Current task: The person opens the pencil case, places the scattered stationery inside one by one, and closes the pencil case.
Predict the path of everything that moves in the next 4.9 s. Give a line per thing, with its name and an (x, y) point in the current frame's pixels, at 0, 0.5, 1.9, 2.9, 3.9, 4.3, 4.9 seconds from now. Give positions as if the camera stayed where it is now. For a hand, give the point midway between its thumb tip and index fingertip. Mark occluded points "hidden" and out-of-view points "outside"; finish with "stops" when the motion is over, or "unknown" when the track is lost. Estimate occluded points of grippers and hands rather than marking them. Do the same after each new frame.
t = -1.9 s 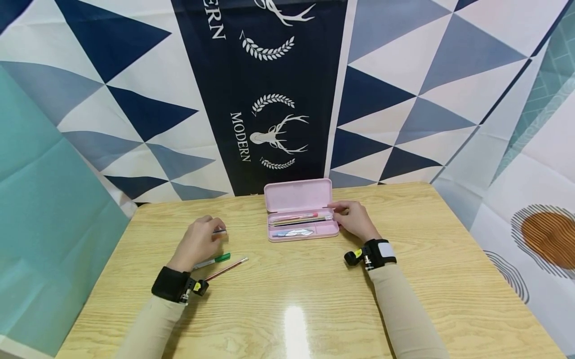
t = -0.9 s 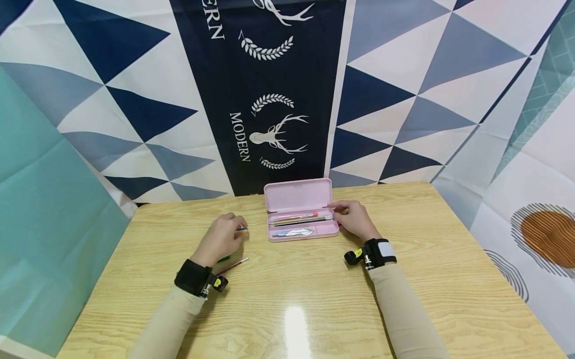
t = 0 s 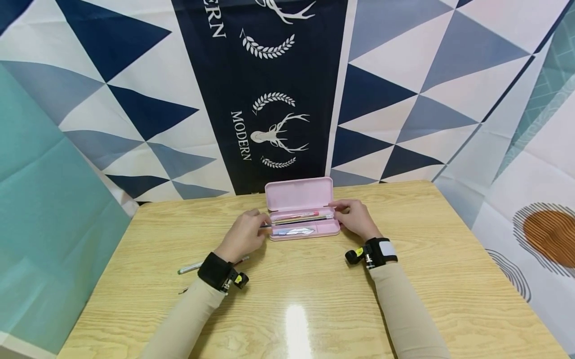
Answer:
blue and orange eraser: (265, 229) (280, 228) (304, 226) (319, 217) (325, 224) stops
left hand: (276, 229) (293, 228) (316, 227) (330, 218) (337, 227) stops

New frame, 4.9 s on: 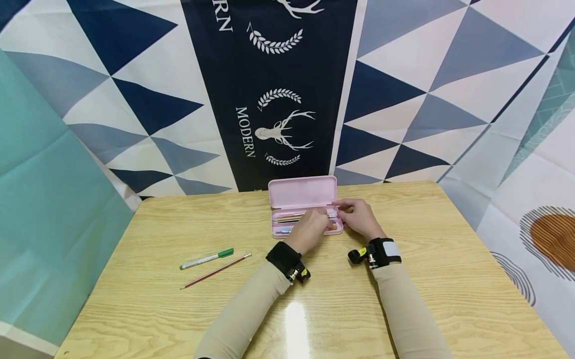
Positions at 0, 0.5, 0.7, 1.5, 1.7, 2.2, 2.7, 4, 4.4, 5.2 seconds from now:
left hand: (341, 227) (340, 227) (337, 227) (336, 222) (337, 219) (330, 220) (314, 222) (269, 231) (256, 236) (229, 249)

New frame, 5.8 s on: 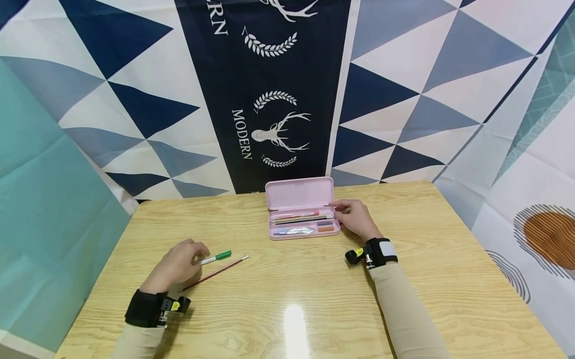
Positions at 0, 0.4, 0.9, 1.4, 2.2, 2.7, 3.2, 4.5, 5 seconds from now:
white marker with green cap: (206, 261) (202, 261) (202, 260) (202, 253) (202, 241) (205, 239) (216, 237) (241, 229) (251, 224)

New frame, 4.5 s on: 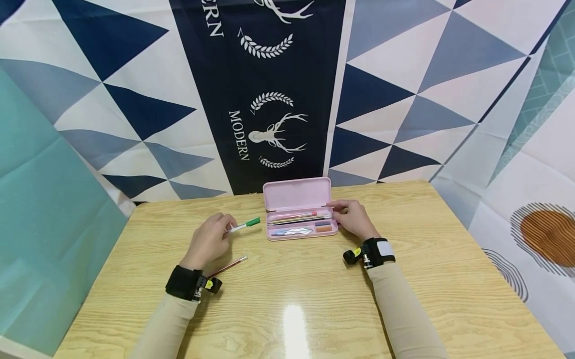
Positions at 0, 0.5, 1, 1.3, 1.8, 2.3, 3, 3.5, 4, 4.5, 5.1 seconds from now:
white marker with green cap: (234, 229) (246, 224) (259, 220) (266, 217) (276, 213) (288, 211) (295, 213) (296, 219) stops
left hand: (240, 233) (253, 227) (264, 221) (269, 218) (280, 215) (292, 213) (301, 216) (302, 219) (298, 220) (299, 219) (301, 216)

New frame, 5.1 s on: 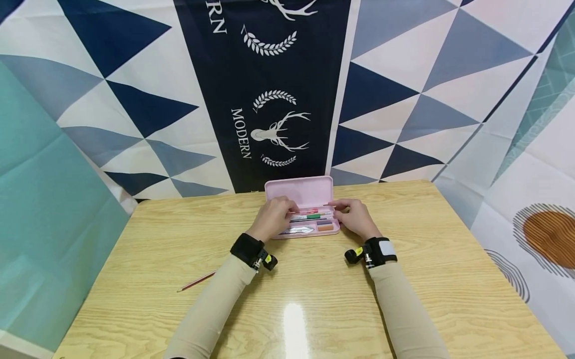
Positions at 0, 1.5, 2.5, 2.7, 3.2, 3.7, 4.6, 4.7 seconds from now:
left hand: (303, 214) (292, 229) (256, 237) (250, 240) (235, 250) (219, 270) (214, 276) (214, 277)

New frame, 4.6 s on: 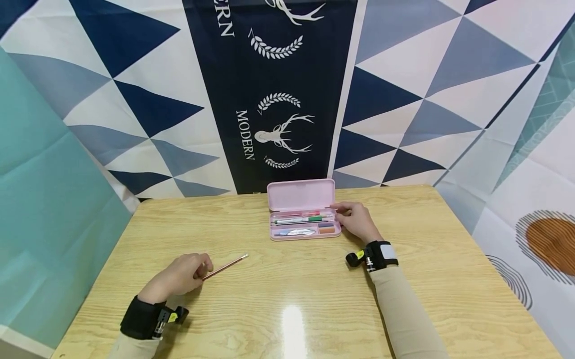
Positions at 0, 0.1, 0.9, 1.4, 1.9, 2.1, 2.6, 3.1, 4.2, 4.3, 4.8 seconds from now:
red patterned pencil: (214, 273) (213, 272) (212, 272) (217, 269) (220, 256) (220, 250) (221, 248) (221, 243) (224, 227) (225, 226) (232, 222)
left hand: (216, 276) (216, 277) (216, 278) (218, 273) (221, 262) (221, 257) (225, 253) (225, 248) (229, 231) (230, 230) (239, 225)

